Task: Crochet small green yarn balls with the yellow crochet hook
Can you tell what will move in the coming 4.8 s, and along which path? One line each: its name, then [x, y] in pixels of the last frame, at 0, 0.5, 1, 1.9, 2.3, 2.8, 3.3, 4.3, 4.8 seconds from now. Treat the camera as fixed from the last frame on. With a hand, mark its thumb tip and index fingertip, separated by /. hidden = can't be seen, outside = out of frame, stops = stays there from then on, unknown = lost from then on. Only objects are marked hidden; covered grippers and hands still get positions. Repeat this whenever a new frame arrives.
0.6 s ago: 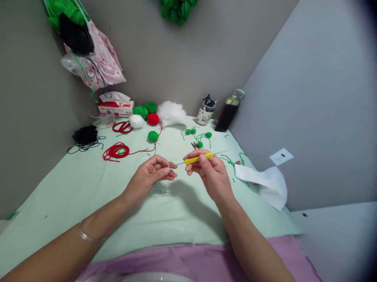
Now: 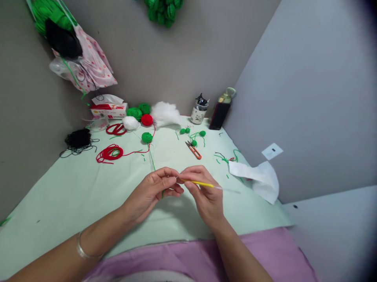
yellow crochet hook: [201, 184] [207, 174] [190, 174] [191, 180] [194, 178] stops
small green yarn ball: [147, 138] [147, 138] [147, 138] [147, 138] [142, 138] [141, 135] [143, 134] [141, 139] [139, 140]
small metal ring with green stitches: [174, 171] [187, 179] [180, 193] [185, 200] [188, 199] [191, 199] stops
left hand: [179, 177]/[180, 177] [164, 154]/[172, 162] [150, 119]/[174, 133] [160, 160]/[164, 158] [140, 142]/[145, 137] [143, 137]/[141, 131] [141, 138]/[142, 135] [144, 135]/[142, 129] unknown
right hand: [185, 181]/[179, 175] [198, 171]/[191, 172] [183, 173]/[175, 170] [182, 182]/[183, 188] [186, 181]/[186, 187] stops

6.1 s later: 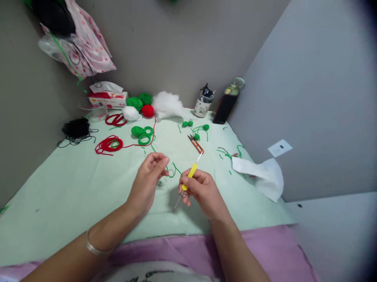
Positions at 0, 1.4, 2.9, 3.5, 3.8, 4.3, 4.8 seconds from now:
yellow crochet hook: [190, 176] [214, 185] [212, 186] [222, 180] [220, 184] [220, 183] [221, 181]
small metal ring with green stitches: [184, 195] [189, 179] [190, 182] [186, 182] [188, 184] [188, 180] [185, 180]
left hand: [171, 158]/[168, 162] [190, 177]/[189, 164] [192, 178]/[189, 166] [189, 179]/[188, 167] [192, 182]/[191, 173] [190, 179]/[189, 177] [189, 180]/[186, 182]
right hand: [180, 177]/[181, 180] [192, 179]/[192, 177] [202, 182]/[197, 179] [213, 177]/[204, 178] [203, 181]/[200, 179] [203, 177]/[200, 175] [210, 177]/[199, 178]

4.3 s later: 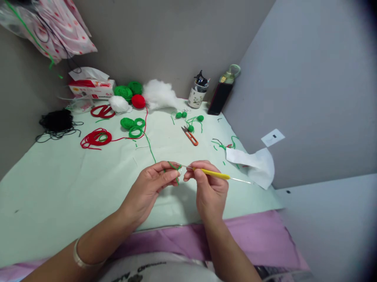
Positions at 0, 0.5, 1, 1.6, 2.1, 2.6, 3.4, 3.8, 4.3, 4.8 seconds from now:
yellow crochet hook: [213, 173] [214, 171] [200, 167] [210, 177] [206, 179] [198, 183] [207, 187] [216, 171] [205, 195] [203, 197]
small metal ring with green stitches: [179, 172] [176, 172] [171, 169] [169, 169] [173, 173] [178, 175] [180, 176] [175, 174] [180, 177] [179, 176]
left hand: [181, 171]/[181, 168] [180, 171]/[177, 174] [175, 167]/[171, 169] [172, 167]/[168, 168] [175, 170]/[172, 172] [179, 173]/[177, 173] [181, 172]/[183, 161] [176, 170]/[177, 162] [182, 175]/[181, 160] [182, 172]/[181, 160]
right hand: [195, 168]/[192, 166] [202, 167]/[191, 169] [204, 166]/[194, 161] [213, 175]/[201, 173] [194, 177]/[197, 175] [184, 179]/[181, 173] [186, 180]/[181, 174] [199, 169]/[196, 169] [184, 180]/[178, 174] [186, 181]/[179, 174]

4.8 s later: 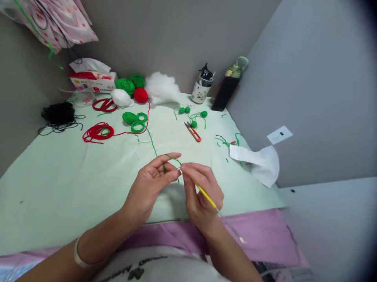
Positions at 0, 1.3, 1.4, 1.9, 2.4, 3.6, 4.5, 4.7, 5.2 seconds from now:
yellow crochet hook: [204, 193] [214, 183] [216, 177] [203, 213] [220, 170] [220, 193] [219, 168] stops
right hand: [187, 177]/[180, 169] [191, 175]/[183, 174] [194, 173]/[186, 172] [184, 184]/[173, 182] [202, 171]/[194, 171] [193, 185]/[186, 180] [204, 166]/[199, 167] [205, 166]/[199, 167] [206, 168]/[199, 171]

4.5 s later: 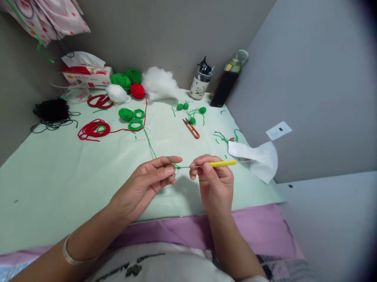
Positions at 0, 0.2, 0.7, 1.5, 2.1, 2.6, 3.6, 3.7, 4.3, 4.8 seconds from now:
yellow crochet hook: [219, 164] [218, 163] [220, 163] [191, 204] [214, 183] [217, 164] [217, 181] [224, 170] [220, 166] [223, 174]
right hand: [203, 162]/[197, 163] [204, 162]/[198, 163] [205, 164]/[198, 167] [182, 182]/[172, 179] [192, 174]/[184, 169] [200, 166]/[192, 167] [194, 173]/[187, 169] [203, 167]/[197, 166] [201, 168]/[192, 169] [201, 171]/[193, 169]

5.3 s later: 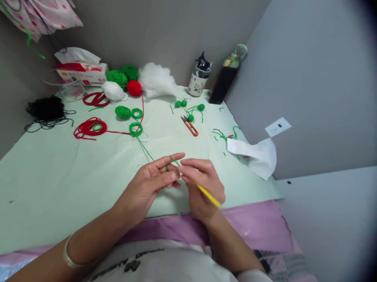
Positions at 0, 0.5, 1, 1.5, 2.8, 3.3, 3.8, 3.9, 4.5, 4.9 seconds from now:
yellow crochet hook: [207, 194] [212, 172] [215, 169] [186, 206] [220, 168] [218, 165] [221, 164] [216, 169] [191, 203] [205, 194]
right hand: [185, 175]/[177, 170] [192, 168]/[185, 168] [194, 167]/[189, 166] [178, 183]/[166, 185] [198, 170]/[189, 168] [198, 168]/[188, 168] [203, 163]/[194, 165] [196, 167]/[188, 168] [181, 181]/[170, 179] [186, 174]/[177, 171]

